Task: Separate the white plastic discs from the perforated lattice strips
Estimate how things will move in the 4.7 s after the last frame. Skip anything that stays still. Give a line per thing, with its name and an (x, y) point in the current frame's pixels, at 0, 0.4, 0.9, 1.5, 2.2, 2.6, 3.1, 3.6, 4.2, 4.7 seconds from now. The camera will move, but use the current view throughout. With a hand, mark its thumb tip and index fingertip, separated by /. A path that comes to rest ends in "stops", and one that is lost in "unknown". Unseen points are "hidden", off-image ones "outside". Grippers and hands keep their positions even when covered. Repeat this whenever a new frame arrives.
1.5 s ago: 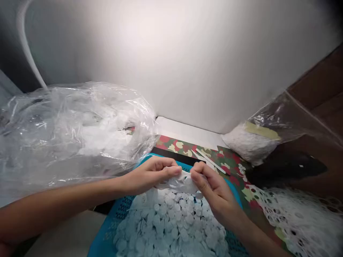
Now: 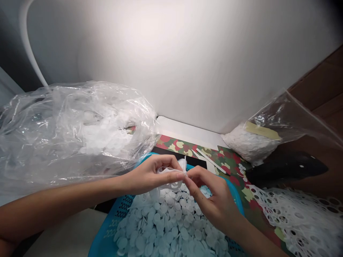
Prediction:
white perforated lattice strip: (177, 177) (175, 185) (168, 182) (173, 178) (175, 179) (175, 178) (176, 173) stops
left hand: (185, 175)/(182, 181) (184, 178)/(179, 187) (179, 162)/(169, 174) (185, 168)/(177, 176) (184, 169)/(179, 175) (183, 170)/(179, 175) (187, 181)/(176, 179) (184, 173)/(171, 181) (184, 174)/(180, 182) (182, 173)/(175, 181)
right hand: (187, 182)/(186, 189) (186, 192)/(182, 199) (184, 214)/(190, 220) (183, 191)/(185, 192) (185, 185)/(184, 189) (182, 189)/(183, 192) (191, 180)/(192, 185) (186, 180)/(190, 186) (183, 181)/(188, 179) (187, 183)/(186, 178)

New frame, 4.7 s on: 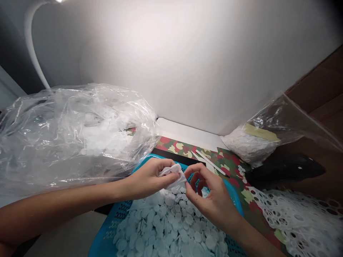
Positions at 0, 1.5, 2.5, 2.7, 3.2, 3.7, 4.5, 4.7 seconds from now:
white perforated lattice strip: (175, 176) (172, 182) (169, 188) (169, 193) (172, 196) (164, 182) (171, 196) (169, 200)
left hand: (182, 174)/(174, 182) (185, 182)/(175, 195) (177, 174)/(170, 195) (179, 179)/(169, 196) (176, 192)/(170, 205) (175, 167)/(162, 173) (186, 182)/(173, 199) (183, 186)/(174, 201)
right hand: (187, 184)/(186, 180) (186, 182)/(181, 181) (185, 185)/(177, 180) (183, 187)/(178, 187) (188, 205)/(188, 207) (192, 188)/(189, 184) (187, 200)/(180, 204) (189, 208)/(182, 214)

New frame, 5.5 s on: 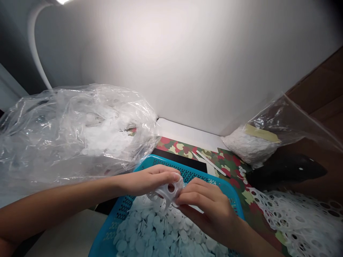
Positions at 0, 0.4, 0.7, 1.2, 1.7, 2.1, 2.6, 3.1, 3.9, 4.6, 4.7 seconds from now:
left hand: (182, 177)/(171, 192) (184, 180)/(172, 195) (182, 179)/(171, 192) (181, 183)/(169, 195) (179, 181)/(171, 193) (177, 179)/(169, 191) (178, 180)/(170, 193) (178, 179)/(170, 192) (177, 181)/(171, 194) stops
right hand: (181, 206)/(178, 207) (182, 202)/(179, 197) (184, 202)/(182, 202) (182, 203)/(175, 201) (184, 203)/(178, 206) (186, 206)/(178, 207) (185, 205)/(179, 208) (187, 209)/(181, 210) (185, 210)/(180, 212) (181, 206)/(177, 205) (181, 205)/(176, 204)

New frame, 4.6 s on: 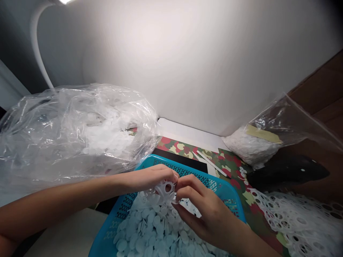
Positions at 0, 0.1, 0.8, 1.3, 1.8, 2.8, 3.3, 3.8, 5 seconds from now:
white perforated lattice strip: (165, 191) (165, 191) (165, 192) (166, 199) (167, 193) (166, 196) (166, 196) (166, 200) (174, 180)
left hand: (177, 180)/(171, 193) (177, 182)/(170, 193) (176, 182)/(169, 192) (178, 189)/(172, 202) (179, 182)/(171, 194) (178, 187)/(170, 198) (177, 188)/(169, 198) (176, 188)/(172, 203) (185, 174)/(175, 183)
right hand: (181, 206)/(178, 205) (181, 205)/(177, 204) (180, 206)/(178, 206) (179, 207)/(175, 206) (178, 202)/(176, 197) (178, 205)/(175, 205) (178, 206)/(174, 204) (177, 207)/(176, 206) (183, 183)/(188, 189)

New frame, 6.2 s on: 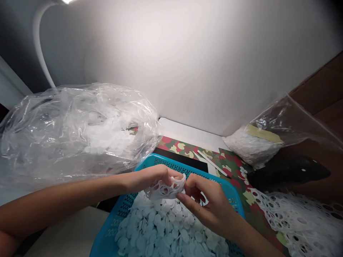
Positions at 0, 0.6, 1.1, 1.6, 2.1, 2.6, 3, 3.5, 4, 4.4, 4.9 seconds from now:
white perforated lattice strip: (167, 188) (170, 189) (172, 186) (172, 187) (170, 189) (170, 191) (170, 191) (170, 192) (172, 202) (174, 200) (173, 206)
left hand: (172, 184)/(170, 190) (183, 216)/(177, 193) (185, 198)/(186, 186) (182, 200)/(184, 188) (176, 198)/(175, 192) (175, 204)/(174, 194) (177, 207)/(173, 195) (175, 206)/(180, 204) (172, 215)/(179, 220) (181, 202)/(177, 212) (177, 195)/(168, 196)
right hand: (180, 197)/(192, 201) (182, 199)/(187, 197) (184, 191)/(192, 194) (184, 196)/(191, 198) (181, 206)/(185, 207) (180, 210)/(185, 209) (179, 210)/(184, 210) (178, 211)/(184, 212) (174, 220)/(181, 219) (174, 211)/(189, 206) (184, 199)/(189, 214)

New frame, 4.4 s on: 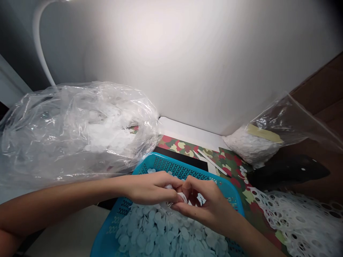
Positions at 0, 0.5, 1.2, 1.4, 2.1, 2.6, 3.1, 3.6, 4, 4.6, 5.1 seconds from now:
white perforated lattice strip: (174, 198) (173, 204) (171, 205) (165, 197) (176, 181) (178, 193) (174, 204) (179, 193) (182, 193) (179, 203) (178, 187)
left hand: (182, 200)/(178, 209) (178, 193)/(169, 194) (173, 193)/(163, 190) (169, 182)/(159, 182) (185, 187)/(171, 177) (186, 191)/(174, 196) (182, 193)/(173, 198) (173, 204)/(172, 206) (168, 211)/(171, 214) (175, 202)/(166, 205) (185, 182)/(177, 179)
right hand: (174, 208)/(189, 204) (185, 197)/(190, 212) (191, 200)/(194, 218) (197, 208)/(201, 227) (188, 192)/(198, 197) (184, 189)/(193, 203) (185, 199)/(191, 211) (185, 201)/(189, 210) (183, 215)/(188, 217) (190, 221)/(202, 223) (183, 201)/(198, 203)

